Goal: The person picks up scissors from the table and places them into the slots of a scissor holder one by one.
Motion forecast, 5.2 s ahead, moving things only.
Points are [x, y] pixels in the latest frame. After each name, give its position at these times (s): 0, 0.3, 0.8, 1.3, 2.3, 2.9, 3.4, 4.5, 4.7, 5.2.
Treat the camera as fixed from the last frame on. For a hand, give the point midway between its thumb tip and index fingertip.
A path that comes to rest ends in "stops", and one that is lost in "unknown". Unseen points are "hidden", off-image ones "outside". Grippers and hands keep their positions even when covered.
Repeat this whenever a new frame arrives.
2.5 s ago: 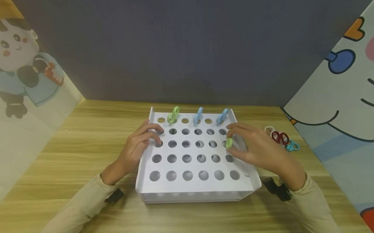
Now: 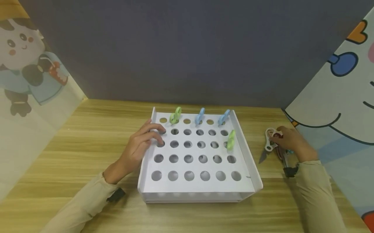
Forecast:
dark red scissors: [281, 149] [281, 149] [282, 149] [281, 148] [274, 138] [269, 125] [277, 112] [222, 122] [215, 129] [209, 133]
right hand: [278, 134] [277, 136] [276, 137] [275, 134] [269, 128] [270, 116] [283, 102] [233, 113] [222, 121] [208, 135]

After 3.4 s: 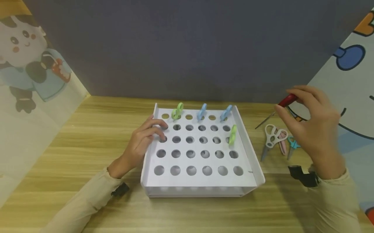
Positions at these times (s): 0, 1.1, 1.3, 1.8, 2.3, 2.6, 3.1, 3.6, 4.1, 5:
dark red scissors: [279, 108] [225, 118] [218, 125] [211, 129] [207, 132] [199, 132] stops
right hand: [286, 98] [234, 109] [223, 117] [209, 131] [207, 134] [217, 130] [245, 115] [266, 107] [274, 113] [269, 132]

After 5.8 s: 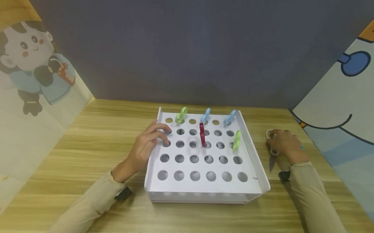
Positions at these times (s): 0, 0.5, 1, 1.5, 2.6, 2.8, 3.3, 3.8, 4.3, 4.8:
white-handled scissors: [273, 150] [272, 144] [276, 142] [273, 132] [276, 113] [276, 112] [265, 100] [224, 97] [187, 115] [182, 129]
right hand: [272, 137] [270, 133] [272, 126] [275, 118] [285, 101] [286, 101] [277, 91] [229, 87] [187, 115] [180, 130]

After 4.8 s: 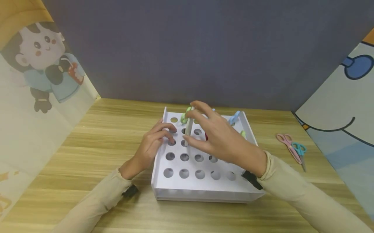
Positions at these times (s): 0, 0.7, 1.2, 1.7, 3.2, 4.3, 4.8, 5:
pink scissors: [289, 147] [289, 147] [289, 147] [289, 147] [292, 151] [290, 143] [284, 132] [284, 127]
right hand: [187, 128] [188, 128] [220, 122] [276, 108] [284, 135] [283, 127] [282, 120] [283, 118]

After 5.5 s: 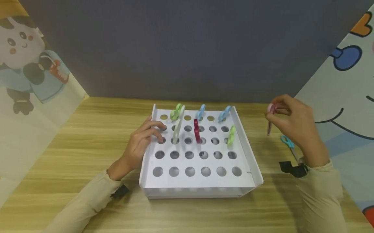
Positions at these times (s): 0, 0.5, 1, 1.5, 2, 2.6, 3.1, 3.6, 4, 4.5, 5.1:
pink scissors: [271, 117] [265, 119] [266, 124] [273, 129] [263, 143] [253, 158] [239, 168] stops
right hand: [273, 110] [268, 114] [268, 124] [276, 127] [269, 144] [256, 160] [240, 174] [240, 176] [251, 140] [266, 108] [277, 119]

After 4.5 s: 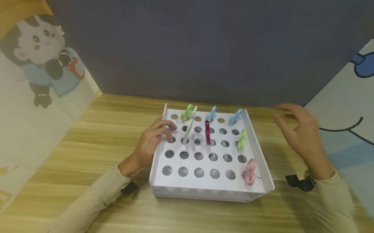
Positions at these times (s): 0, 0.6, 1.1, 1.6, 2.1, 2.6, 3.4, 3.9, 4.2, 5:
teal-handled scissors: [304, 151] [304, 151] [301, 154] [298, 149] [296, 144] [293, 140] [288, 137] [294, 135] hidden [277, 143]
right hand: [279, 112] [290, 124] [292, 141] unknown

